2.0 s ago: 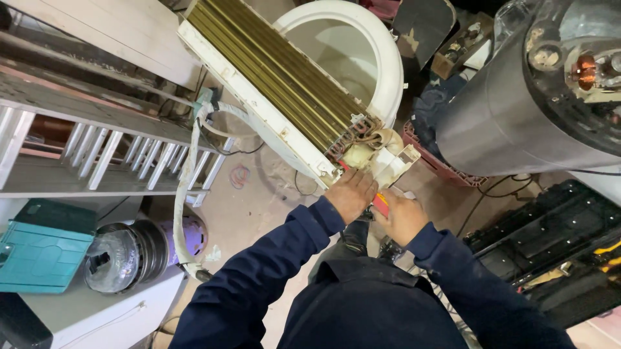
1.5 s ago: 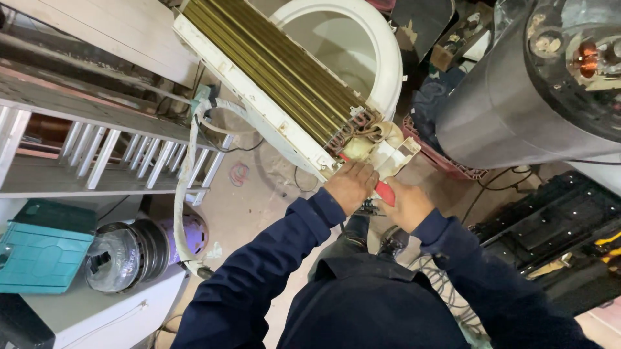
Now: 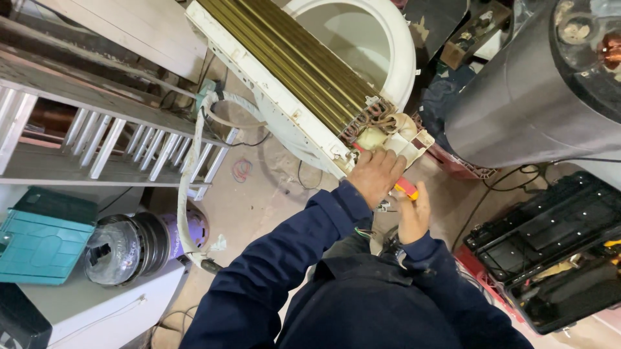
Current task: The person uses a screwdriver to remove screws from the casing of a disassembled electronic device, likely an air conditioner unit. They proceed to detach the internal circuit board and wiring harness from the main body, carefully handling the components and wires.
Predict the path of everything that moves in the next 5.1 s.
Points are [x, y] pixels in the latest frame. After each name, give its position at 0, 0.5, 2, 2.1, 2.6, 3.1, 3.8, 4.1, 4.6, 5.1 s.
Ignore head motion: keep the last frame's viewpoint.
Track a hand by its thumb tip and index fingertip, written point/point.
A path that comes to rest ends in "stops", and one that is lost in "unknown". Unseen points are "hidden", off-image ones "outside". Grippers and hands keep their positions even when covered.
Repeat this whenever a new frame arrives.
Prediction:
left hand: [392, 175]/[395, 164] [385, 182]/[391, 165] [387, 183]/[391, 168] [386, 184]/[389, 170] [384, 183]/[389, 171] [385, 184]/[392, 167] stops
right hand: [408, 190]/[408, 179] [397, 189]/[400, 179] [403, 190]/[405, 178] [403, 190]/[405, 179] [397, 189]/[395, 185] [391, 191]/[395, 185] [391, 193]/[397, 183] [394, 196]/[402, 184] stops

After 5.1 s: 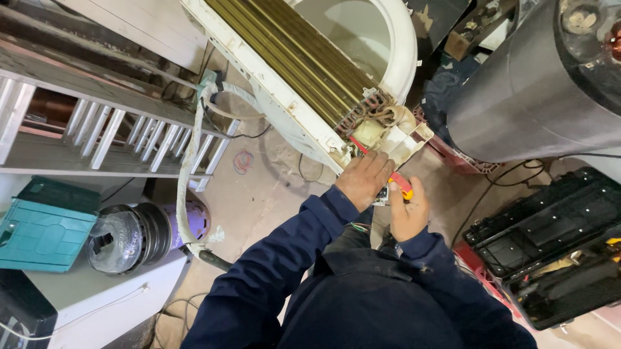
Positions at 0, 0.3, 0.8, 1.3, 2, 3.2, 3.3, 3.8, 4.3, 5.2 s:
red and yellow screwdriver: [391, 175] [392, 175] [388, 172] [402, 176] [415, 185] [395, 146] [392, 145] [385, 146] [386, 145] [403, 141]
left hand: [382, 181]/[392, 160] [382, 181]/[391, 160] [371, 180]/[382, 153] [335, 150]/[335, 132] [340, 149]/[348, 147] [325, 118]/[319, 105] [325, 118]/[318, 104] [321, 121]/[311, 105] [343, 123]/[319, 98] [347, 105]/[333, 78]
right hand: [392, 187]/[399, 180] [393, 186]/[400, 178] [399, 189]/[409, 177] [422, 199]/[434, 185] [444, 208]/[450, 193] [415, 159]/[406, 155] [411, 160]/[404, 154] [399, 159]/[395, 156] [397, 158]/[392, 158] [411, 157]/[409, 157]

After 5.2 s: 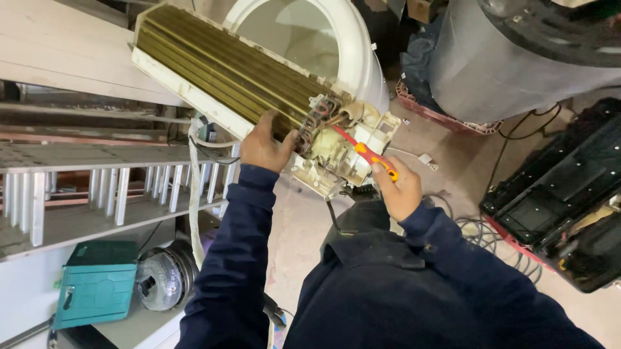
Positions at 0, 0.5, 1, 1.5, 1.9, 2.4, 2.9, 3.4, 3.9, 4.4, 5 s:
red and yellow screwdriver: [364, 151] [378, 166] [397, 156] [381, 157] [369, 141] [371, 126] [372, 126] [372, 127] [369, 128] [365, 123] [364, 124]
left hand: [295, 133]/[273, 112] [293, 119]/[281, 103] [292, 123]/[286, 108] [288, 124]/[283, 109] [288, 114]/[284, 100] [286, 100]/[283, 87] [287, 99]/[283, 85] [290, 100]/[285, 87] [289, 99]/[284, 85] [286, 96]/[282, 83] [284, 96]/[279, 81]
right hand: [376, 166]/[376, 165] [395, 180]/[398, 180] [418, 166]/[416, 170] [398, 168]/[400, 171] [388, 148]/[383, 153] [395, 128]/[386, 136] [394, 127]/[384, 129] [384, 129]/[379, 136] [391, 126]/[386, 132] [379, 134]/[385, 128] [381, 124]/[376, 120]

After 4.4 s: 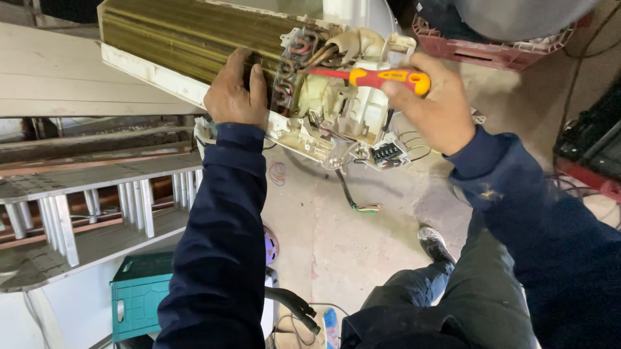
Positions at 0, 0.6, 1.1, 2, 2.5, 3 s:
right hand: [384, 90]/[392, 80] [385, 74]/[381, 73] [396, 67]/[384, 85] [391, 80]/[403, 71] [389, 82]/[406, 52] [397, 75]/[405, 61]

